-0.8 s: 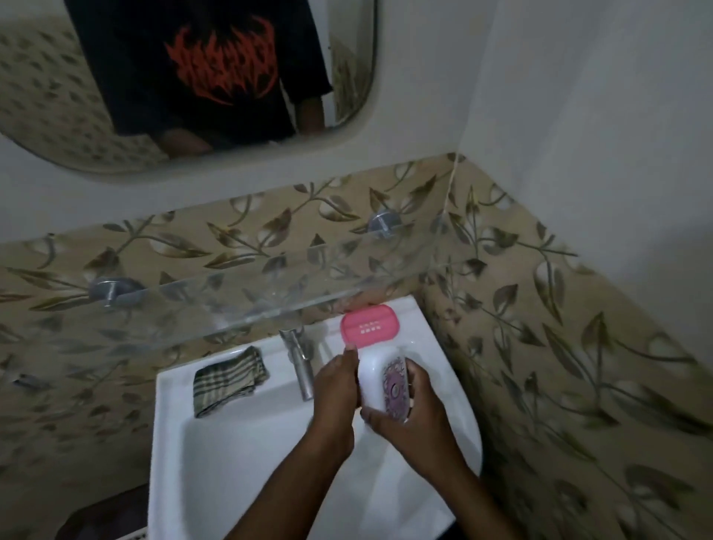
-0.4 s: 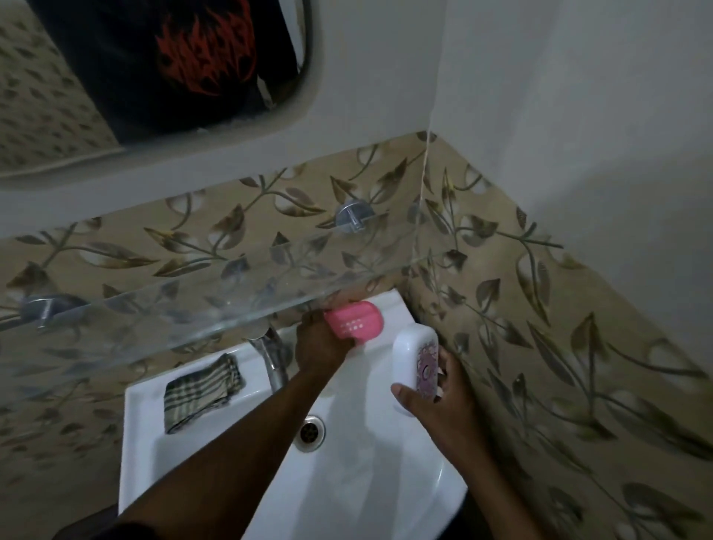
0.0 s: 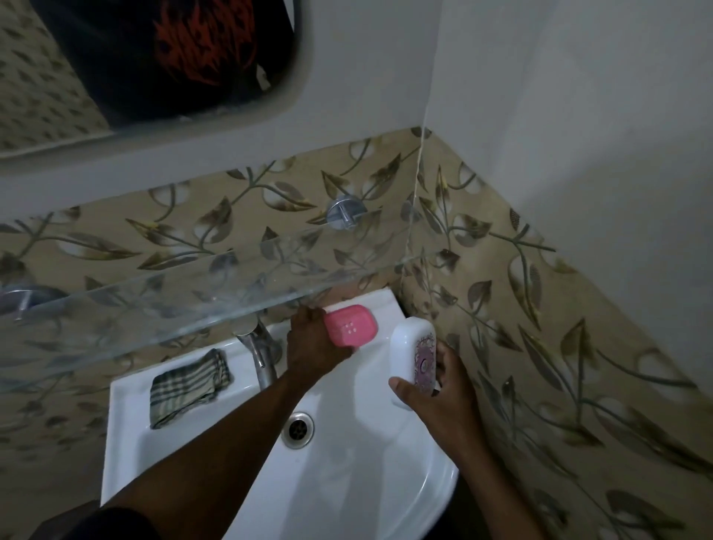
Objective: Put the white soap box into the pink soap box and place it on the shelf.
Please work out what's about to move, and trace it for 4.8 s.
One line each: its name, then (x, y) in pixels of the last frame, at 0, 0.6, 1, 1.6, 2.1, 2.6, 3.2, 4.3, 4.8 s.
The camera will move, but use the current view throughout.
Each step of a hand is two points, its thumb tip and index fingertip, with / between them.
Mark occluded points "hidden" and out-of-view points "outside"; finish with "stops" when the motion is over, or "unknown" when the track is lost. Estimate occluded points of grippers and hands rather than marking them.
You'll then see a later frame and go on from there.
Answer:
white soap box lid with floral pattern: (413, 359) (346, 358) (270, 444) (175, 458) (177, 447) (166, 420) (173, 290) (209, 263) (212, 263)
pink soap box base: (350, 327) (297, 381) (199, 455) (161, 490) (165, 479) (148, 457) (179, 334) (218, 295) (223, 295)
left hand: (358, 351)/(325, 325) (308, 410)/(274, 359) (181, 454)/(184, 415) (133, 482)/(148, 434) (133, 469)/(148, 419) (113, 446)/(140, 400) (139, 350)/(103, 308) (165, 303)/(128, 285) (69, 448)/(83, 482)
right hand: (387, 387)/(419, 341) (338, 385)/(333, 341) (246, 490)/(252, 423) (143, 512)/(172, 410) (143, 494)/(173, 400) (123, 490)/(160, 377) (208, 347)/(206, 255) (245, 293)/(233, 227) (132, 405)/(127, 403)

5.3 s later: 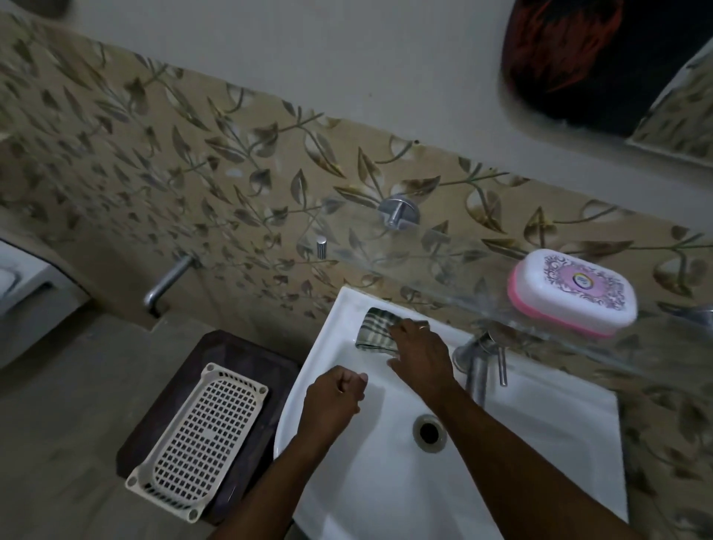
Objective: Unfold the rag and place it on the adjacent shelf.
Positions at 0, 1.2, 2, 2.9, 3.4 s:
green checkered rag: (382, 332) (423, 420) (198, 421) (189, 444) (186, 439)
left hand: (363, 371)/(361, 390) (387, 386)/(386, 392) (146, 457)/(157, 452) (165, 476)/(162, 493) (161, 478)/(153, 490)
right hand: (390, 365)/(395, 336) (415, 413)/(413, 379) (256, 360)/(267, 334) (220, 395)/(222, 383) (221, 378)/(223, 377)

